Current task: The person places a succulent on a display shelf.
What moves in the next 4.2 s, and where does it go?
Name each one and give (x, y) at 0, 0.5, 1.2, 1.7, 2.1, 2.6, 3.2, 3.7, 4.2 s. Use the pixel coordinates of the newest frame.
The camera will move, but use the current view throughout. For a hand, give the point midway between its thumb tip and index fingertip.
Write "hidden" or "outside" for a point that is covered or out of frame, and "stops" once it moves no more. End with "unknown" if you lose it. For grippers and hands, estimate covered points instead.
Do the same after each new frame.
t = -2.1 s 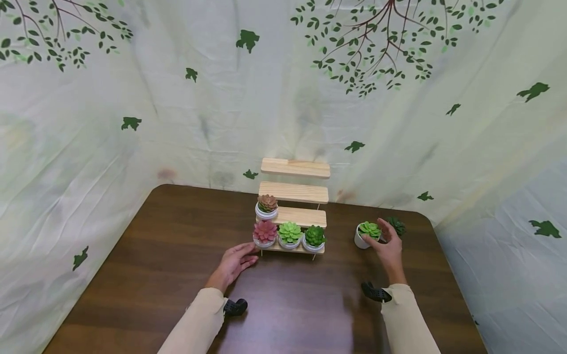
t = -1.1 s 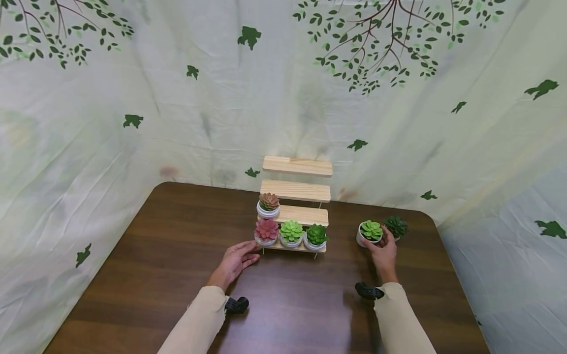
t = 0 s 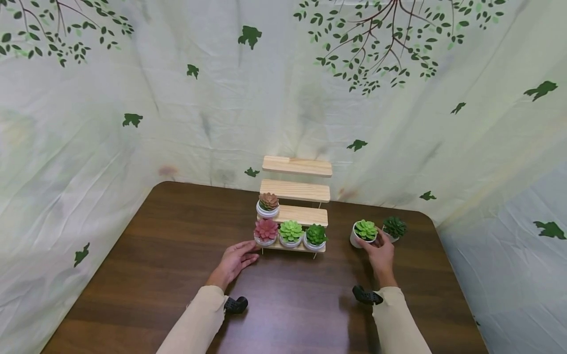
light green succulent in smooth round white pot: (363, 233) (358, 221) (340, 210) (323, 205) (310, 204) (298, 204) (292, 204) stops
right hand: (357, 232) (353, 221) (334, 208) (317, 203) (304, 203) (291, 202) (285, 201) stops

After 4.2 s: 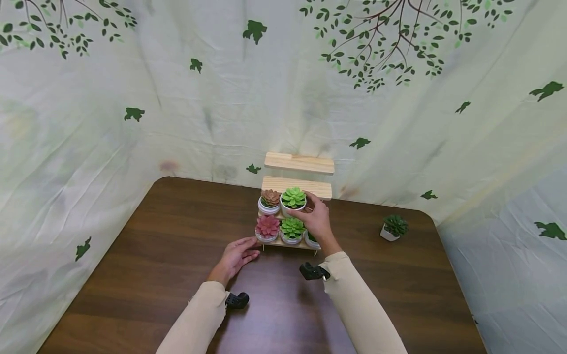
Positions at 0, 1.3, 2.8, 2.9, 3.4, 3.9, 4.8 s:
dark green succulent in angular white pot: (393, 228) (393, 228) (393, 228) (393, 228) (393, 230) (389, 234) (367, 223)
right hand: (287, 200) (328, 201) (398, 227) (395, 228) (386, 231) (381, 236) (359, 224)

